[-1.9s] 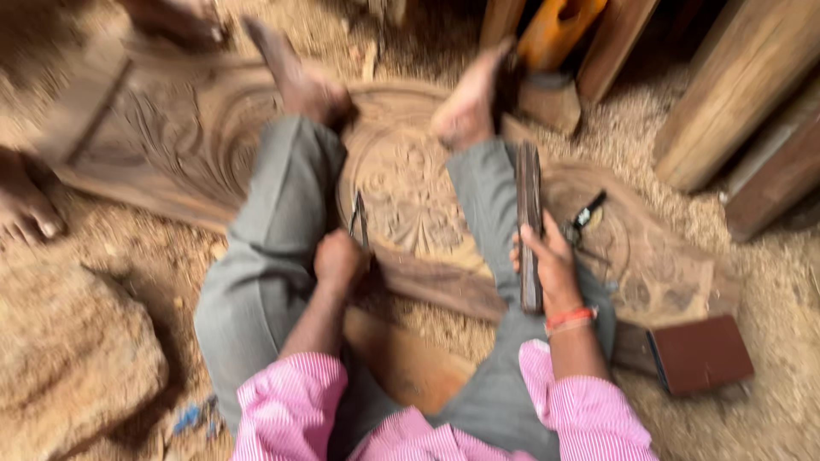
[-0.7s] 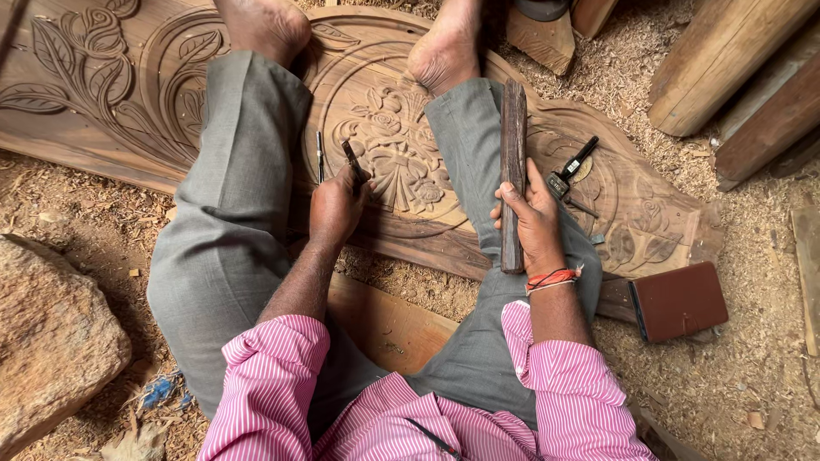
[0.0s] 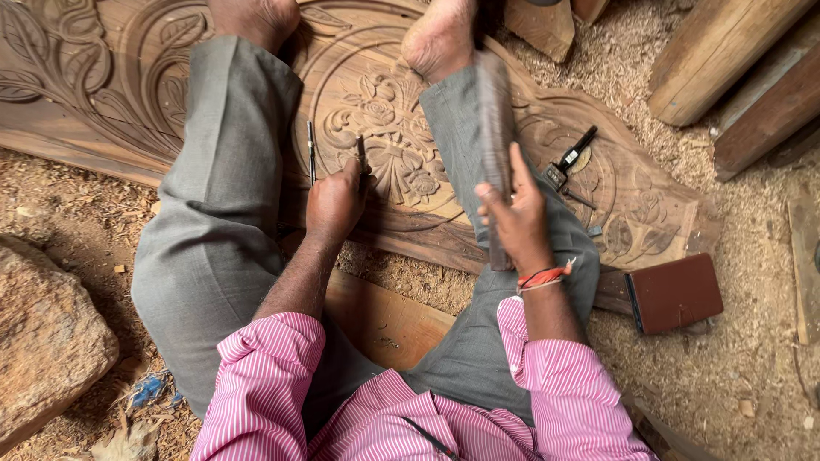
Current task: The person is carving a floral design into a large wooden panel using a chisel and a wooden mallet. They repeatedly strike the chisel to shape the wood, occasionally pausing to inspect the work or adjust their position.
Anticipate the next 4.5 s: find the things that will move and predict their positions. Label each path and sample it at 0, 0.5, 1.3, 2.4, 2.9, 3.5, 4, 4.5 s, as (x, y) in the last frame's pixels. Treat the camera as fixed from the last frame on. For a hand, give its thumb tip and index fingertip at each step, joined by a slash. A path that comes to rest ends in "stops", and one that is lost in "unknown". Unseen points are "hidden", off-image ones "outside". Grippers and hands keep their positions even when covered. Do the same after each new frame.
dark wooden mallet stick: (496, 160) (386, 128) (465, 205) (486, 208) (476, 216) (519, 185) (490, 193) (481, 190)
wide flat steel chisel: (361, 160) (369, 169) hidden (401, 219) (404, 220) (342, 153) (351, 156) (307, 142)
left hand: (367, 176)/(353, 174) (365, 184)/(359, 183) (390, 203)/(407, 188) (428, 228)/(419, 233) (427, 229)/(416, 235) (328, 141)/(346, 163) (364, 171)/(361, 165) (307, 151)/(303, 145)
right hand: (478, 184)/(517, 144) (414, 197)/(427, 133) (455, 228)/(471, 199) (499, 202)/(478, 188) (482, 198)/(472, 191) (507, 151)/(535, 144) (458, 213)/(471, 199) (452, 209)/(465, 198)

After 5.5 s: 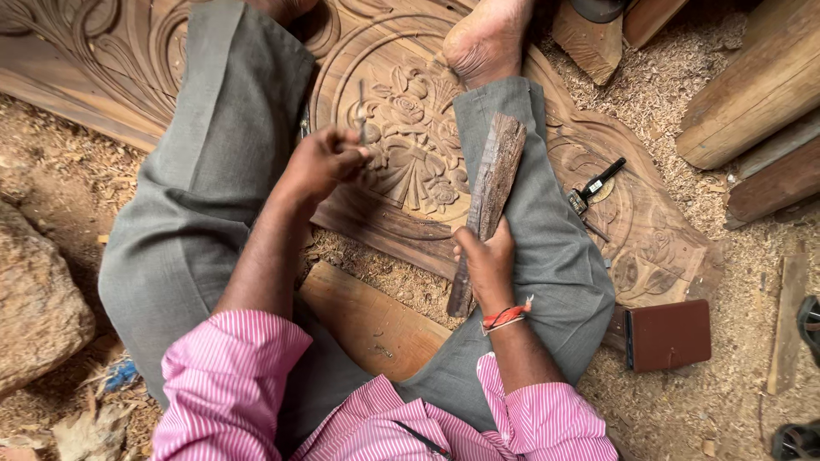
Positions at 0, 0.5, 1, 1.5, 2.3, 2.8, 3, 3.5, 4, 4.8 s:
dark wooden mallet stick: (486, 213) (479, 204) (461, 90) (461, 96) (496, 96) (494, 91) (469, 103) (489, 84) (458, 100) (456, 91)
thin steel chisel: (361, 122) (387, 94) (374, 92) (370, 99) (376, 103) (376, 107) (372, 104) (370, 110) (365, 110) (364, 105)
left hand: (364, 150)/(365, 142) (414, 156)/(419, 137) (421, 154)/(425, 137) (419, 155)/(426, 135) (421, 152)/(426, 139) (417, 155)/(427, 144) (418, 155)/(426, 139) (419, 160)/(424, 142) (413, 157)/(425, 140) (411, 155)/(418, 140)
right hand: (458, 227)/(472, 213) (464, 227)/(477, 186) (462, 131)/(494, 64) (466, 140)/(479, 74) (472, 123)/(509, 63) (472, 116)/(508, 56) (480, 151)/(497, 93) (470, 111)/(499, 48) (470, 144)/(477, 84) (470, 136)/(470, 75)

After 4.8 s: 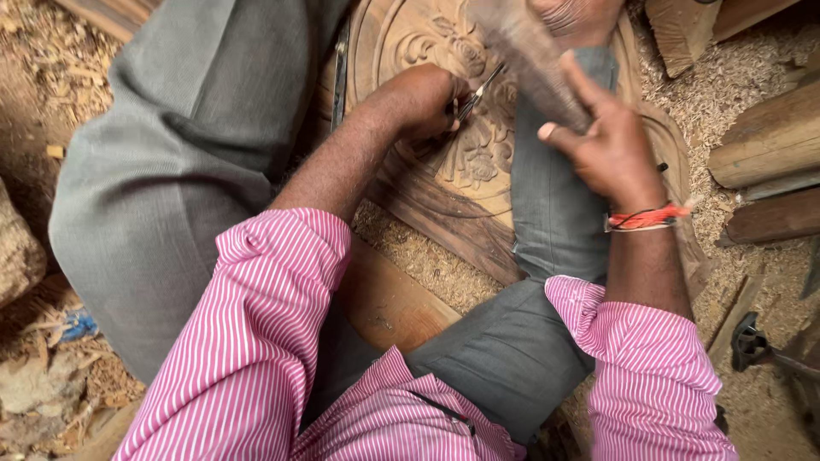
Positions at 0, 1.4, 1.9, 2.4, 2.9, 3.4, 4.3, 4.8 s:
dark wooden mallet stick: (541, 70) (540, 93) (589, 69) (542, 92) (553, 117) (568, 224) (551, 210) (555, 202)
wide flat steel chisel: (340, 85) (340, 85) (340, 85) (340, 85) (340, 85) (340, 85) (340, 59) (439, 135)
thin steel chisel: (477, 95) (472, 102) (471, 98) (470, 106) (477, 125) (440, 138) (470, 117) (470, 117)
left hand: (449, 127)/(459, 108) (448, 135)/(457, 115) (445, 140)/(450, 122) (441, 141)/(456, 121) (437, 141)/(440, 132) (389, 147)/(385, 119) (304, 86)/(295, 84) (416, 139)/(407, 122)
right hand: (539, 134)/(565, 54) (544, 155)/(563, 79) (564, 124)/(623, 52) (549, 164)/(570, 86) (541, 180)/(588, 101) (570, 247)/(563, 203) (537, 248)/(559, 189) (541, 245)/(564, 189)

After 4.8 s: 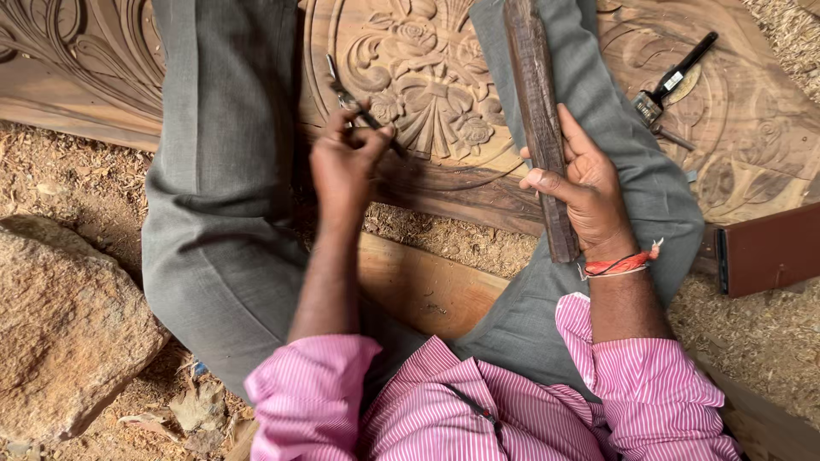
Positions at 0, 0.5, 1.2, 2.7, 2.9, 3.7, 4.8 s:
dark wooden mallet stick: (541, 125) (539, 133) (462, 117) (418, 74) (416, 71) (497, 129) (494, 134)
wide flat steel chisel: (363, 118) (384, 125) hidden (386, 115) (383, 104) (300, 103) (310, 127)
thin steel chisel: (334, 74) (334, 74) (334, 74) (334, 74) (334, 74) (334, 74) (355, 152)
left hand: (386, 126)/(373, 115) (401, 123)/(396, 111) (413, 137)/(405, 127) (402, 116)/(397, 112) (401, 115)/(398, 113) (316, 126)/(292, 99) (390, 135)/(382, 135)
right hand: (533, 175)/(555, 107) (527, 179)/(554, 109) (486, 161)/(470, 96) (456, 140)/(449, 50) (453, 128)/(442, 38) (495, 165)/(513, 117) (486, 166)/(510, 122)

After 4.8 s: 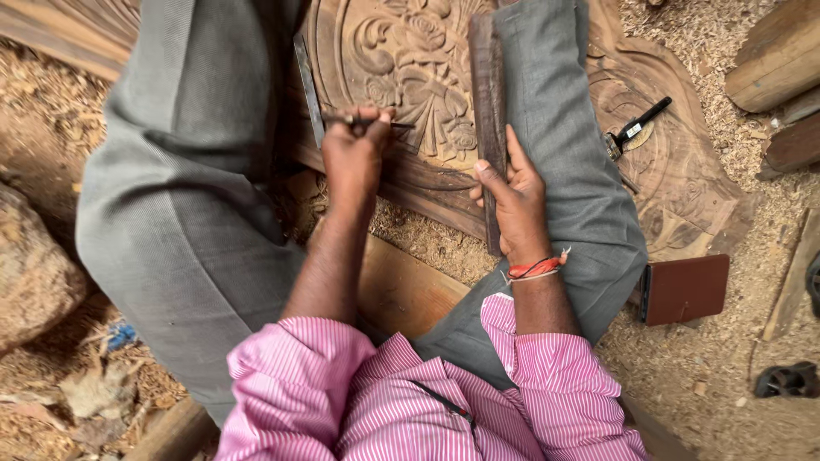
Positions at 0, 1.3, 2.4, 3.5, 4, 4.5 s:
dark wooden mallet stick: (489, 134) (446, 210) (412, 208) (538, 149) (527, 98) (564, 115)
thin steel chisel: (368, 123) (382, 185) (358, 159) (314, 125) (385, 136) hidden
left hand: (387, 116)/(378, 115) (388, 109)/(380, 102) (387, 122)/(386, 108) (344, 97)/(317, 79) (405, 96)/(380, 61) unknown
right hand: (479, 164)/(505, 126) (471, 220)/(445, 183) (457, 222)/(430, 186) (538, 164)/(525, 162) (485, 123)/(476, 121) (512, 174)/(531, 148)

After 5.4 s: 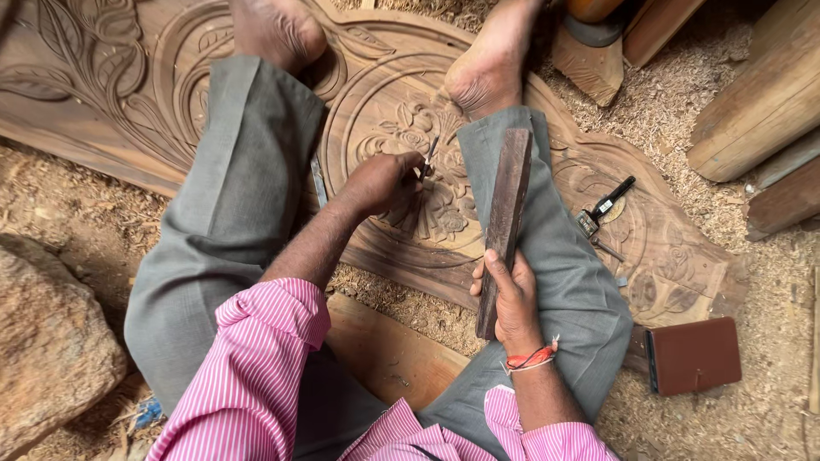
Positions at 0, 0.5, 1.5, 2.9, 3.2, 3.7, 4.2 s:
dark wooden mallet stick: (504, 233) (474, 159) (464, 158) (503, 220) stops
wide flat steel chisel: (319, 183) (319, 183) (319, 183) (319, 183) (314, 188) (368, 216) (391, 216)
thin steel chisel: (427, 161) (428, 171) (419, 175) (293, 187) (296, 196) (302, 212) (302, 212)
left hand: (418, 188)/(421, 170) (418, 193)/(418, 182) (413, 199)/(411, 191) (305, 206)/(302, 212) (326, 197)/(312, 200) (381, 211)/(379, 202) (394, 213)/(387, 208)
right hand: (492, 253)/(486, 249) (476, 198)/(505, 153) (474, 199)/(491, 149) (498, 240)/(493, 216) stops

